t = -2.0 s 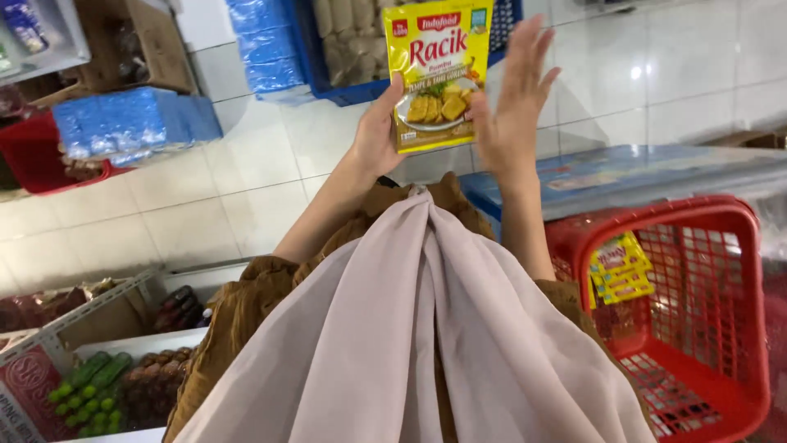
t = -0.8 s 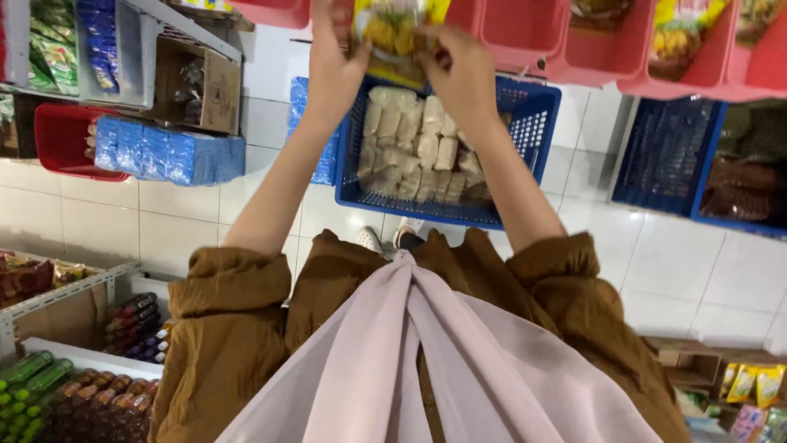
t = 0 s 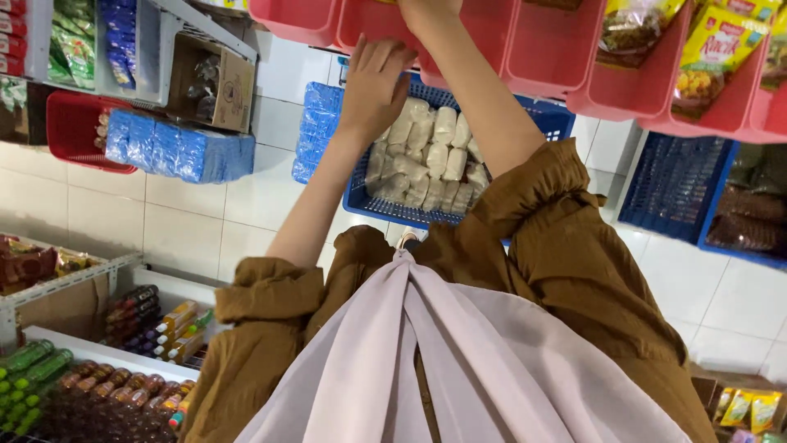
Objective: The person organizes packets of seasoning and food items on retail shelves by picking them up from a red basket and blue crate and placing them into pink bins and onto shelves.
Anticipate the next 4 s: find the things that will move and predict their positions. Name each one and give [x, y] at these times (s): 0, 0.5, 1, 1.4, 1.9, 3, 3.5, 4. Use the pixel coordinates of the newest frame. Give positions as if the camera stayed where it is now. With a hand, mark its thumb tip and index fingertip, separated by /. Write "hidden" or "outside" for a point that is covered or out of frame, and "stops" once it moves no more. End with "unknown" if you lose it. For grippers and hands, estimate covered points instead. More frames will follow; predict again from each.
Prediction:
left hand: [405, 76]/[412, 55] [401, 267]/[412, 254] [437, 421]/[456, 423] outside outside outside outside outside

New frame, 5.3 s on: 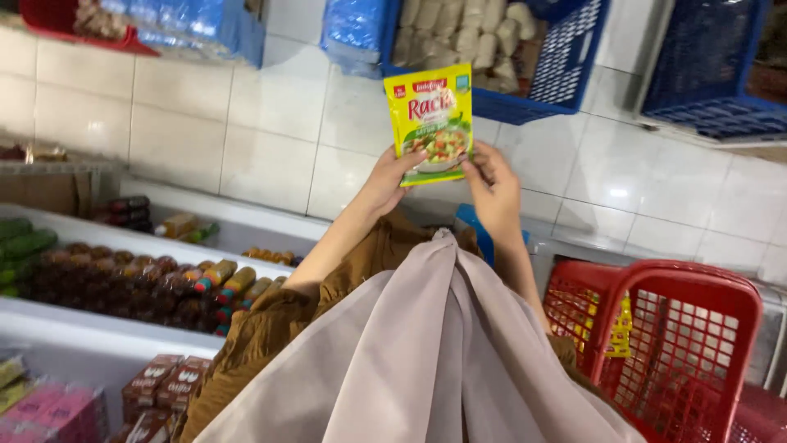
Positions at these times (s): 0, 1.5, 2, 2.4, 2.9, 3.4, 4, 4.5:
yellow-green Racik sayur sop packet: [432, 126] outside outside outside outside stops
left hand: [420, 151]/[426, 137] outside unknown
right hand: [465, 164]/[470, 141] outside unknown

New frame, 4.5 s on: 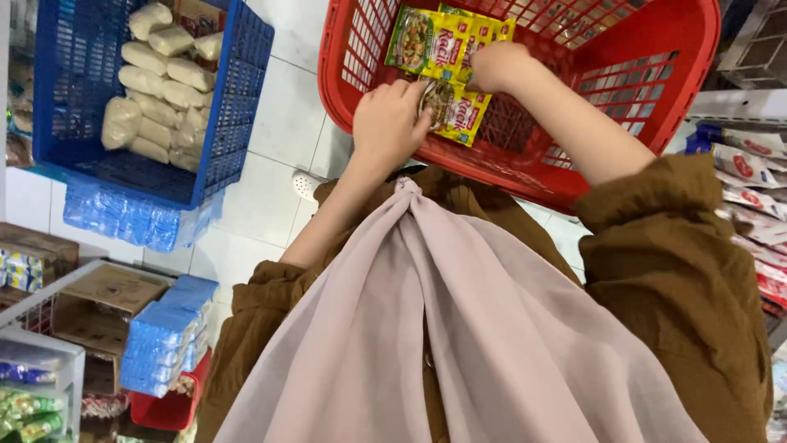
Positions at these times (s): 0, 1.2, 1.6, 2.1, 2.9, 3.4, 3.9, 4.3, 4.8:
yellow Racik ikan goreng packet: [455, 112] [274, 104] [183, 155] [47, 244] outside outside outside stops
left hand: [429, 111]/[424, 85] [307, 153]/[320, 122] [193, 183]/[214, 155] [71, 256]/[84, 222] outside outside outside outside [134, 59]/[133, 32]
right hand: [471, 92]/[486, 75] [297, 220]/[274, 185] [176, 176]/[130, 106] [67, 242]/[1, 203] outside outside outside outside [145, 4]/outside

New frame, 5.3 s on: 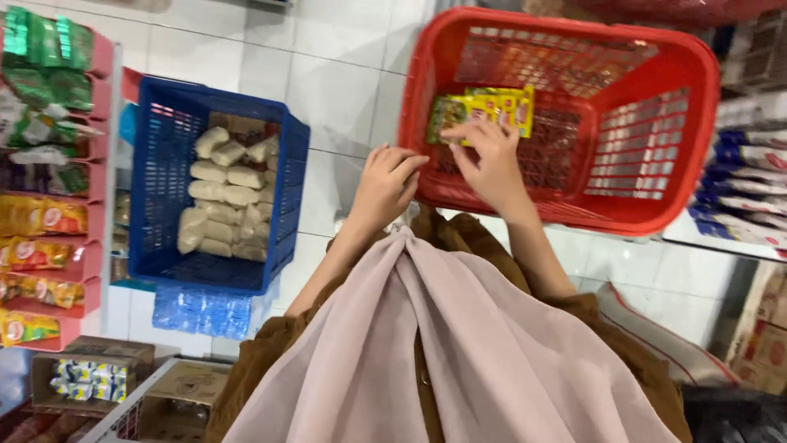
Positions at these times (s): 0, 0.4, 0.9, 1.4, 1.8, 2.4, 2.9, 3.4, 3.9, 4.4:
yellow-green Racik sayur sop packet: [457, 119] [457, 119] [462, 130] [494, 147] [460, 170] [217, 208] [74, 201] outside outside outside
left hand: [416, 175]/[423, 160] [488, 170]/[473, 160] [484, 168]/[475, 153] [483, 165]/[467, 120] [441, 180]/[460, 172] [217, 222]/[242, 197] [141, 205]/[149, 189] [13, 175]/[10, 175] outside outside
right hand: [453, 149]/[446, 139] [496, 115]/[495, 92] [477, 134]/[483, 96] [498, 134]/[490, 124] [465, 152]/[468, 131] [253, 188]/[248, 149] [139, 182]/[119, 162] outside outside outside

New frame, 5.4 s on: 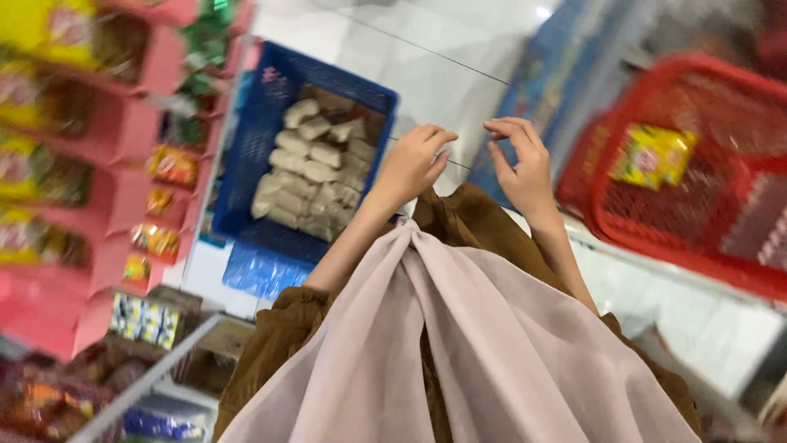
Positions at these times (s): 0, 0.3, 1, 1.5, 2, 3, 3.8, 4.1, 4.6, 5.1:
yellow-green Racik sayur sop packet: [646, 158] [646, 158] [646, 158] [754, 194] [688, 229] [355, 230] [174, 170] [14, 167] [66, 197] [31, 204]
left hand: [448, 155]/[455, 138] [609, 193]/[624, 183] [646, 199]/[645, 183] [703, 199]/[743, 149] [650, 218]/[654, 204] [348, 232]/[364, 209] [219, 190]/[179, 196] [96, 190]/[53, 188] [121, 195]/[103, 199] [168, 214]/[138, 205]
right hand: [493, 147]/[491, 128] [669, 179]/[671, 166] [663, 157]/[667, 152] [753, 189]/[760, 179] [736, 207]/[747, 195] [371, 259]/[347, 218] [229, 162]/[210, 155] [95, 156]/[71, 150] [66, 168]/[62, 172] [133, 164]/[106, 158]

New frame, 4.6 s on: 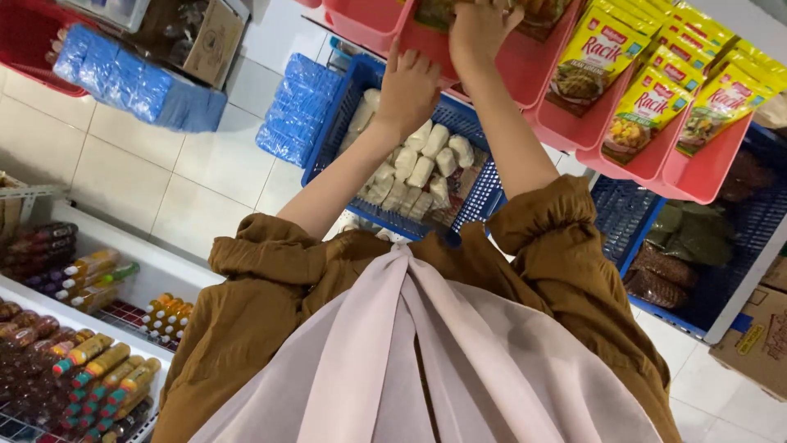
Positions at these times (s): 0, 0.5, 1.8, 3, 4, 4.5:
yellow-green Racik sayur sop packet: outside outside outside outside [403, 295] [412, 217]
left hand: [435, 87]/[434, 71] [420, 171]/[433, 150] outside outside [376, 295]/[395, 305] [396, 238]/[413, 223]
right hand: [464, 11]/[461, 4] [468, 127]/[479, 109] outside outside [366, 362]/[406, 352] [436, 262]/[450, 235]

